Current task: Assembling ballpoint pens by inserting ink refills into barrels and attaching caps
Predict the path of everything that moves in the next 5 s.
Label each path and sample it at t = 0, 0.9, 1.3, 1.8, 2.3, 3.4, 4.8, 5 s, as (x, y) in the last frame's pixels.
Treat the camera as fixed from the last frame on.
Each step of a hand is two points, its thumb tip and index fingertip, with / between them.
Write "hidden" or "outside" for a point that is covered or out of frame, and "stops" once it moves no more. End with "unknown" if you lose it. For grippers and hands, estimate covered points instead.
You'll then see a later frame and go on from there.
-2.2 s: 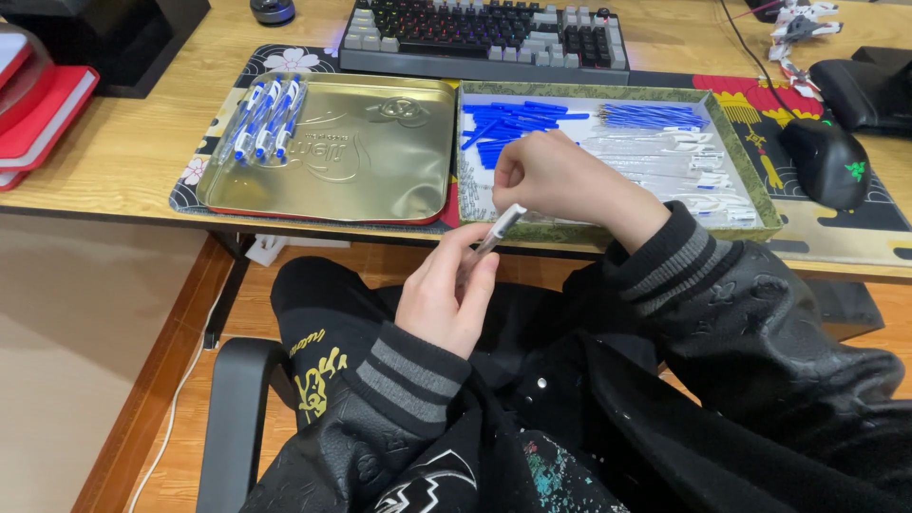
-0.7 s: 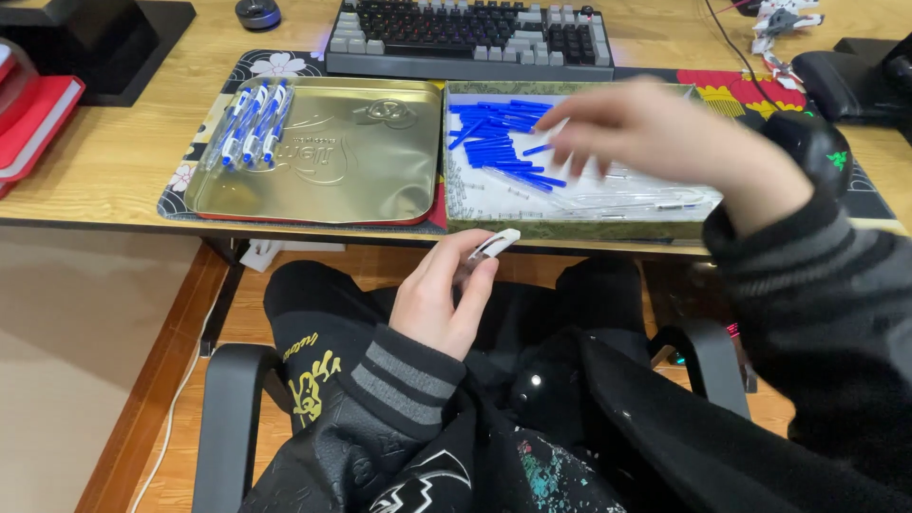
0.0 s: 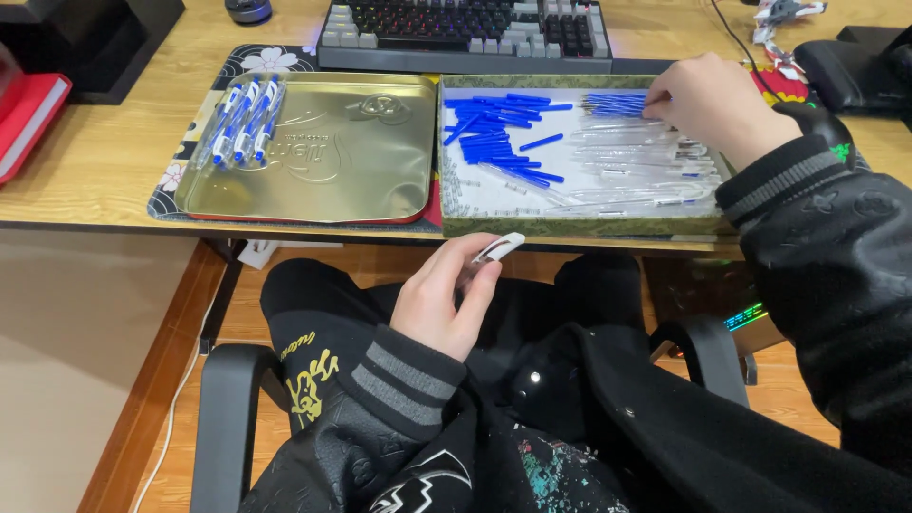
clear pen barrel with white clip: (492, 252) (441, 261) (455, 270) (458, 269) (452, 270) (455, 272) (448, 267) (455, 255)
thin blue ink refill: hidden (541, 211) (542, 238) (482, 258) hidden hidden hidden hidden
blue plastic pen plunger: (540, 141) (540, 141) (540, 141) (540, 141) (537, 147) (525, 183) (480, 239) (471, 239)
left hand: (491, 267)/(495, 242) (471, 251)/(475, 246) (484, 261)/(490, 258) (491, 263)/(486, 257) (487, 260)/(485, 248) (488, 260)/(487, 256) (480, 250)/(476, 234) (473, 246)/(469, 232)
right hand: (650, 104)/(652, 107) (556, 205)/(556, 211) (547, 236)/(548, 244) (488, 206)/(474, 204) (538, 156)/(533, 155) (499, 190)/(478, 185) (491, 234)/(478, 229) (484, 242)/(466, 244)

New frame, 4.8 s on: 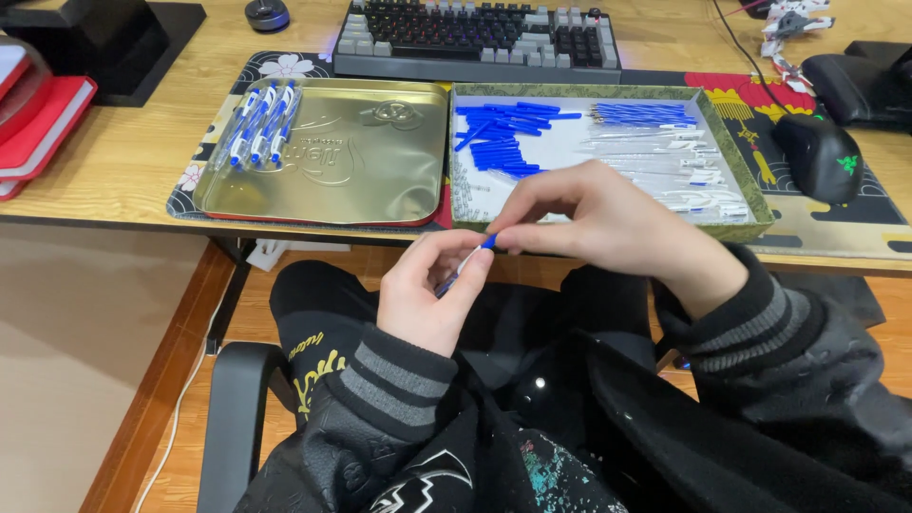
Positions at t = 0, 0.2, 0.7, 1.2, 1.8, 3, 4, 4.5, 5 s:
clear pen barrel with white clip: (457, 271) (464, 258) (465, 258) (489, 230) (523, 266) (507, 240) (398, 106) (308, 103) (301, 100)
blue plastic pen plunger: (490, 242) (481, 243) (500, 225) (518, 208) hidden (550, 226) (428, 76) hidden hidden
left hand: (489, 254)/(485, 239) (482, 251)/(479, 237) (481, 253)/(449, 206) (458, 238)/(472, 241) (507, 276)/(514, 259) (487, 250)/(484, 243) (377, 130)/(381, 115) (310, 132)/(298, 132) (339, 132)/(300, 130)
right hand: (500, 238)/(488, 233) (494, 245)/(476, 247) (498, 268)/(475, 270) (520, 224)/(505, 200) (497, 267)/(502, 165) (618, 192)/(595, 159) (575, 276)/(538, 294) (590, 273)/(554, 286) (666, 178)/(647, 182)

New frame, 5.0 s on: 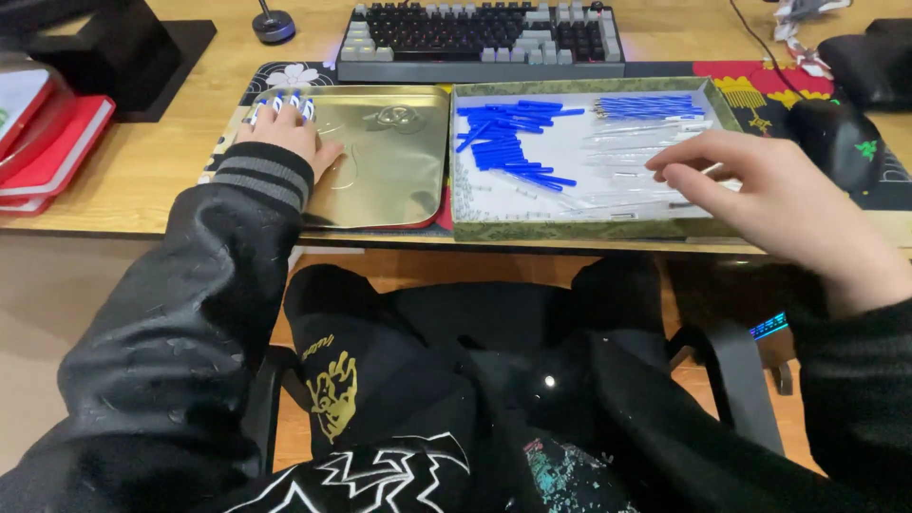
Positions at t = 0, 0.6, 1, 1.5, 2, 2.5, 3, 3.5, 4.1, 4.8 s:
clear pen barrel with white clip: (306, 108) (307, 104) (305, 103) (292, 130) stops
clear pen barrel with white clip: hidden (655, 201) (652, 192) (563, 183) (498, 257) (521, 277) (517, 284) (524, 292) (520, 290) (503, 275)
left hand: (345, 137)/(308, 137) (347, 134)/(313, 129) (353, 132)/(317, 110) (552, 205)/(555, 146) (496, 270)/(504, 238) (518, 289)/(528, 260) (517, 292)/(527, 264) (524, 299)/(535, 271) (519, 297)/(531, 270) (506, 283)/(519, 247)
right hand: (671, 173)/(652, 177) (673, 200)/(674, 198) (678, 191)/(679, 186) (574, 170)/(566, 174) (811, 113)/(817, 108) (799, 102)/(830, 81) (510, 206)/(503, 203) (503, 219)/(496, 215) (488, 216)/(496, 213) (499, 200)/(509, 194)

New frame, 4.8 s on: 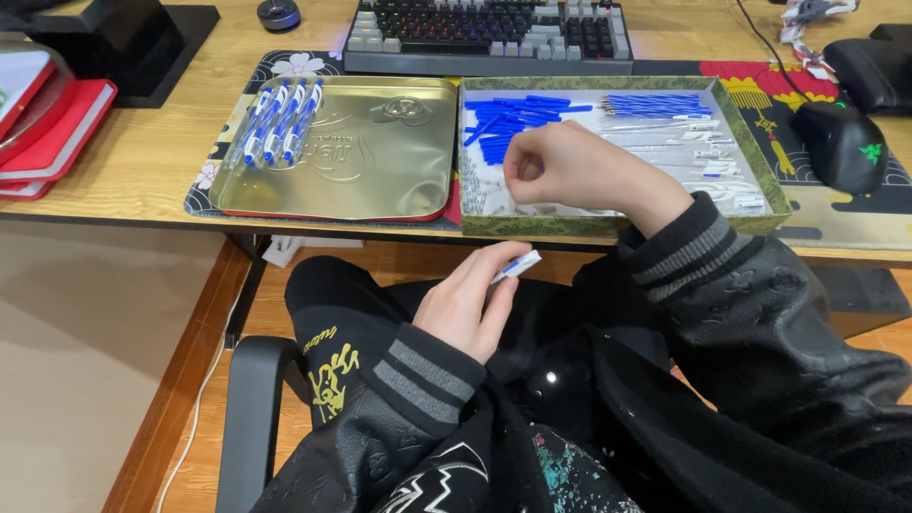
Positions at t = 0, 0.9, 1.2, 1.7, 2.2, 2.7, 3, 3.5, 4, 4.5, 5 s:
clear pen barrel with white clip: (510, 269) (452, 269) (454, 263) (463, 267) (478, 271) (473, 273) (459, 270) (471, 274) (473, 275) (480, 283) (484, 275)
thin blue ink refill: hidden hidden hidden hidden hidden (654, 103) (614, 115) (563, 231) (564, 242) (530, 253) hidden
left hand: (513, 278)/(528, 242) (481, 244)/(487, 237) (486, 247)/(483, 238) (494, 252)/(496, 240) (507, 261)/(511, 256) (504, 262)/(508, 258) (488, 254)/(498, 246) (509, 264)/(507, 265) (506, 264)/(511, 259) (519, 274)/(513, 261) (513, 271)/(516, 254)
right hand: (507, 196)/(516, 190) (504, 239)/(499, 236) (507, 243)/(504, 239) (524, 194)/(511, 187) (657, 110)/(662, 109) (674, 97)/(667, 101) (628, 124)/(609, 123) (574, 223)/(563, 234) (576, 235)/(567, 242) (505, 271)/(503, 268) (532, 141)/(529, 139)

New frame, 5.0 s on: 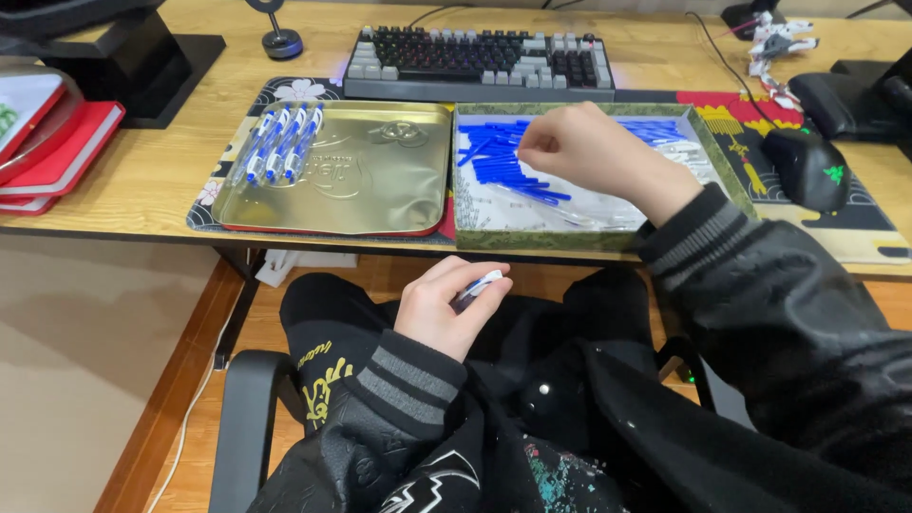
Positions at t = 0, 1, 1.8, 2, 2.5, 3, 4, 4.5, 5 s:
clear pen barrel with white clip: (477, 286) (485, 297) (491, 301) (488, 306) (490, 297) (478, 289) (482, 292) (500, 283) (516, 285)
blue plastic pen plunger: hidden hidden (563, 261) (555, 267) (552, 279) (522, 259) (511, 270) (515, 276) (550, 279)
left hand: (505, 282)/(508, 266) (510, 294)/(514, 277) (519, 297)/(523, 281) (523, 290)/(529, 281) (521, 287)/(524, 271) (506, 277)/(508, 263) (511, 279)/(511, 264) (516, 280)/(509, 251) (517, 289)/(522, 272)
right hand: (523, 162)/(520, 160) (522, 172)/(501, 154) (539, 265)/(521, 266) (543, 266)/(515, 263) (534, 286)/(526, 275) (546, 247)/(530, 244) (523, 266)/(525, 255) (523, 279)/(513, 269) (551, 280)/(527, 279)

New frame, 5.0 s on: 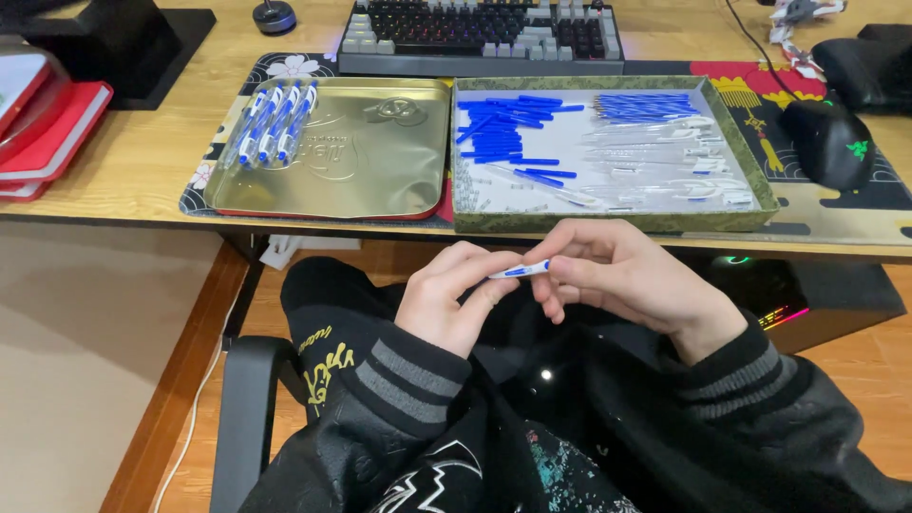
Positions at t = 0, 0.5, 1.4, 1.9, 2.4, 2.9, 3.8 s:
clear pen barrel with white clip: (513, 272) (525, 269) (529, 275) (530, 271) (529, 272) (440, 219) (348, 162)
blue plastic pen plunger: (549, 265) (558, 258) (564, 260) (565, 257) (512, 226) (459, 194) (318, 179)
left hand: (514, 276)/(520, 258) (509, 270)/(521, 255) (522, 279)/(530, 262) (513, 271)/(529, 262) (517, 276)/(531, 258) (445, 224)/(463, 218) (324, 182)/(334, 175)
right hand: (549, 267)/(525, 265) (564, 237)/(518, 258) (576, 236)/(526, 264) (582, 219)/(526, 261) (557, 237)/(532, 264) (566, 225)/(520, 235) (518, 263)/(488, 277)

